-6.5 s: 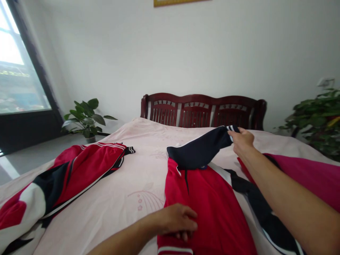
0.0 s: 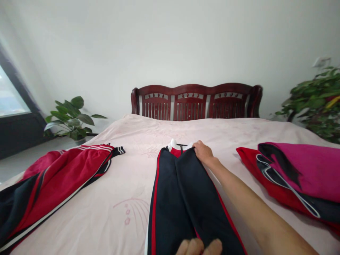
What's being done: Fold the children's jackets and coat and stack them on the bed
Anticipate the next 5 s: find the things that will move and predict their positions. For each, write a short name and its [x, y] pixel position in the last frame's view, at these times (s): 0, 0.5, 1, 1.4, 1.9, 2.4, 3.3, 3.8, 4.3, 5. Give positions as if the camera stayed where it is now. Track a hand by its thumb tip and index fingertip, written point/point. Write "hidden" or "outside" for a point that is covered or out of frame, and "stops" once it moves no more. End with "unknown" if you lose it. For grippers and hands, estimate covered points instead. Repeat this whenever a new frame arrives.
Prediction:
red and navy track jacket with white collar: [186, 200] [187, 205] [186, 252] [186, 252] [186, 252] [186, 252] [186, 252] [186, 204] [183, 194] [184, 203]
right hand: [195, 148]/[192, 149] [187, 160]/[188, 151] [226, 214]/[210, 201] outside/[206, 244] outside [208, 175]/[203, 163] outside [219, 230]/[209, 206] [207, 204]/[207, 188] outside/[205, 221]

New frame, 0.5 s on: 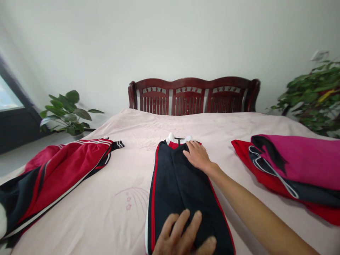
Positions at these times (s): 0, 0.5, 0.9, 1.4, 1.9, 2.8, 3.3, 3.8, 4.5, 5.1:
red and navy track jacket with white collar: [183, 193] [182, 231] [182, 231] [182, 231] [182, 231] [182, 231] [182, 191] [180, 184] [180, 191] [184, 200]
left hand: [198, 249]/[212, 236] [139, 239]/[158, 226] [155, 223]/[166, 218] outside [192, 188]/[191, 173] outside [154, 209]/[156, 204] [154, 192]/[154, 177] [140, 225]/[158, 205] [143, 176]/[148, 172]
right hand: [185, 153]/[185, 144] [219, 199]/[204, 188] [221, 241]/[199, 223] outside [204, 165]/[199, 155] outside [211, 211]/[203, 192] [202, 191]/[203, 177] [220, 235]/[200, 205] [224, 195]/[212, 176]

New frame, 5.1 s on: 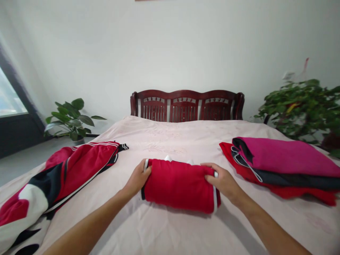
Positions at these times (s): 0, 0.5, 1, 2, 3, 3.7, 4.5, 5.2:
red and navy track jacket with white collar: [181, 186] [177, 179] [177, 177] [178, 177] [179, 177] [178, 178] [178, 179] [179, 195]
left hand: [151, 166]/[153, 163] [172, 170]/[171, 161] [152, 177]/[153, 177] [149, 185]/[150, 188] [158, 162]/[155, 166] [158, 156]/[154, 159] [170, 169]/[167, 161] [143, 177]/[143, 172]
right hand: [208, 176]/[201, 165] [180, 169]/[182, 160] [184, 164]/[185, 159] [205, 191]/[205, 196] [201, 169]/[202, 176] [199, 163]/[201, 171] [181, 166]/[182, 160] [184, 178]/[181, 179]

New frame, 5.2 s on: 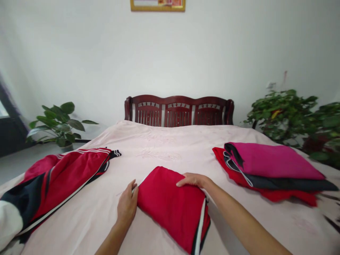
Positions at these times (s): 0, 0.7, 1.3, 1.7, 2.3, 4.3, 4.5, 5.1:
red and navy track jacket with white collar: [173, 205] [268, 125] [281, 149] [289, 157] stops
red and navy zip jacket with chest logo: [58, 186] [58, 186] [58, 186] [58, 186] [58, 186] [108, 177] [157, 189] [156, 186]
left hand: [136, 186]/[135, 180] [136, 189]/[136, 182] [135, 189]/[135, 182] [141, 192]/[141, 182] [140, 212]/[139, 196] [124, 165]/[123, 155] [168, 204]/[171, 174] [124, 204]/[130, 190]
right hand: [178, 186]/[175, 186] [279, 129]/[282, 125] [272, 151]/[282, 154] unknown

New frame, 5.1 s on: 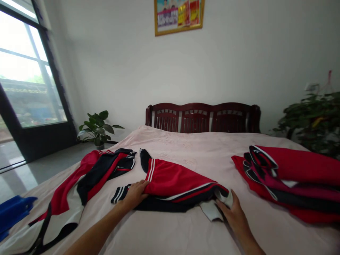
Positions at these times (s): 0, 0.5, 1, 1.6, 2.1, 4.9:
red and navy zip jacket with chest logo: [173, 186] [182, 180] [179, 192] [165, 181] [168, 172] [184, 192]
left hand: [147, 195]/[151, 185] [141, 145]/[143, 146] [170, 200]/[171, 179] [179, 156]/[181, 155] [162, 132]/[162, 133] [146, 164]/[146, 159]

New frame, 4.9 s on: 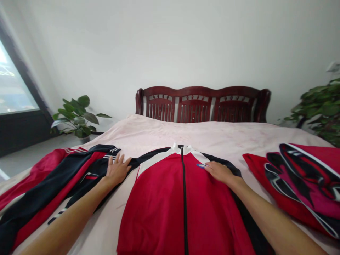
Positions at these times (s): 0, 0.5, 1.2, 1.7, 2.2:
red and navy zip jacket with chest logo: [182, 202] [184, 210] [184, 217] stops
left hand: [130, 166]/[132, 159] [137, 205]/[135, 188] [121, 236]/[129, 216] [163, 244]/[161, 216] [154, 239]/[155, 214]
right hand: [207, 167]/[206, 165] [263, 207]/[249, 190] [257, 248]/[252, 227] [208, 246]/[211, 218] [226, 245]/[227, 221]

